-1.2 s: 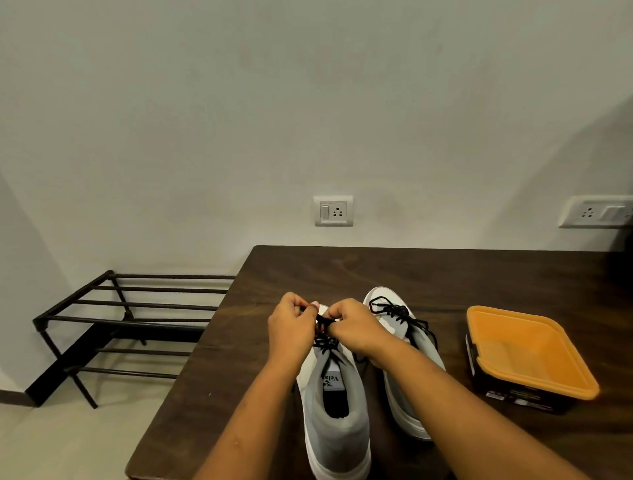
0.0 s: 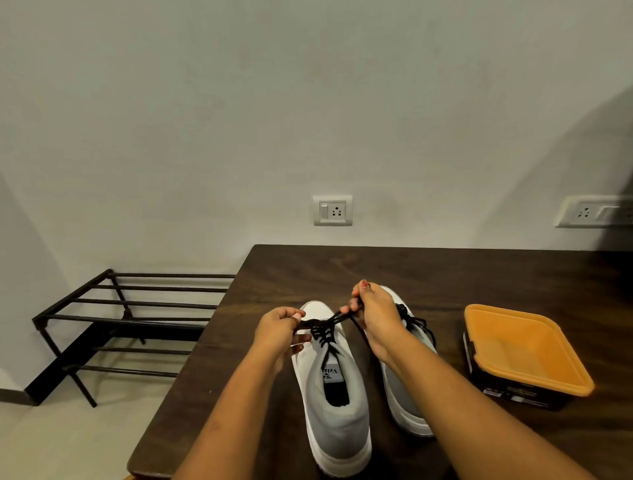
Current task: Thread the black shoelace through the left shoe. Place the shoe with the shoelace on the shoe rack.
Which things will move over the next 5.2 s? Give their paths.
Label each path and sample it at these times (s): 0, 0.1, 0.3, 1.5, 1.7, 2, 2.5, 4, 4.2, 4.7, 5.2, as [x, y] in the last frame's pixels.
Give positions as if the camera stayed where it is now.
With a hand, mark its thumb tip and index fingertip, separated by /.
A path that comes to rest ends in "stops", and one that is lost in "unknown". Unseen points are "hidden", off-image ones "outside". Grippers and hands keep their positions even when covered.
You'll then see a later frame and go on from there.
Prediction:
grey and white sneaker: [331, 384] [333, 379] [334, 377] [331, 377] [322, 371] [321, 372] [323, 370] [306, 278] [295, 268] [161, 220] [156, 254]
grey and white sneaker: [408, 364] [408, 364] [408, 364] [408, 364] [408, 364] [408, 364] [408, 364] [347, 278] [340, 267] [210, 213] [190, 248]
black shoelace: [323, 328] [325, 329] [323, 330] [344, 348] [336, 341] [340, 330] [326, 321] [301, 263] [292, 253] [154, 206] [154, 243]
left hand: [295, 318]/[306, 318] [287, 322]/[297, 322] [285, 329]/[294, 327] [320, 346]/[350, 341] [311, 339]/[342, 344] [343, 337]/[335, 338] [312, 303]/[288, 294] [311, 296]/[312, 293] [300, 285]/[300, 286] [163, 242]/[165, 242] [159, 269]/[159, 270]
right hand: [361, 283]/[351, 295] [373, 287]/[365, 299] [378, 304]/[371, 313] [406, 321]/[403, 306] [389, 312]/[399, 316] [395, 314]/[396, 309] [425, 307]/[433, 285] [331, 295]/[330, 294] [321, 275]/[318, 285] [187, 222]/[190, 228] [172, 256]/[176, 258]

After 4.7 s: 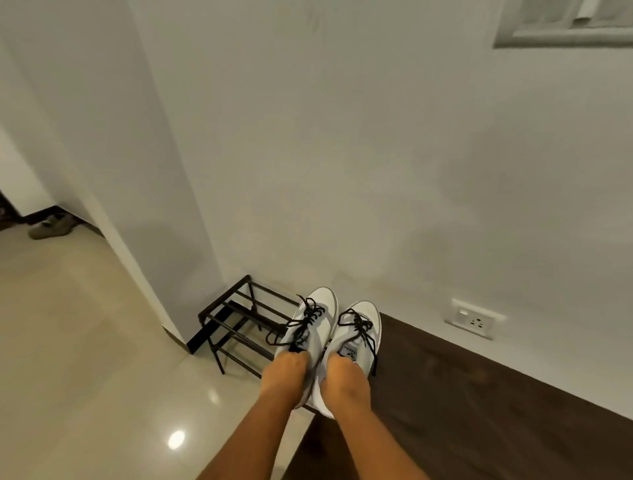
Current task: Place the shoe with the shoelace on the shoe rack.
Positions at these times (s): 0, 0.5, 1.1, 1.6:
grey and white sneaker: [305, 341] [290, 318] [293, 328] [293, 328]
grey and white sneaker: [349, 353] [318, 326] [320, 338] [319, 338]
black shoelace: [302, 323] [290, 306] [293, 319] [292, 320]
left hand: [304, 375]/[305, 365] [290, 339]/[290, 336] [292, 350]/[292, 345] [284, 357]/[290, 341]
right hand: [329, 369]/[329, 365] [303, 334]/[305, 332] [301, 358]/[302, 352] [295, 372]/[301, 352]

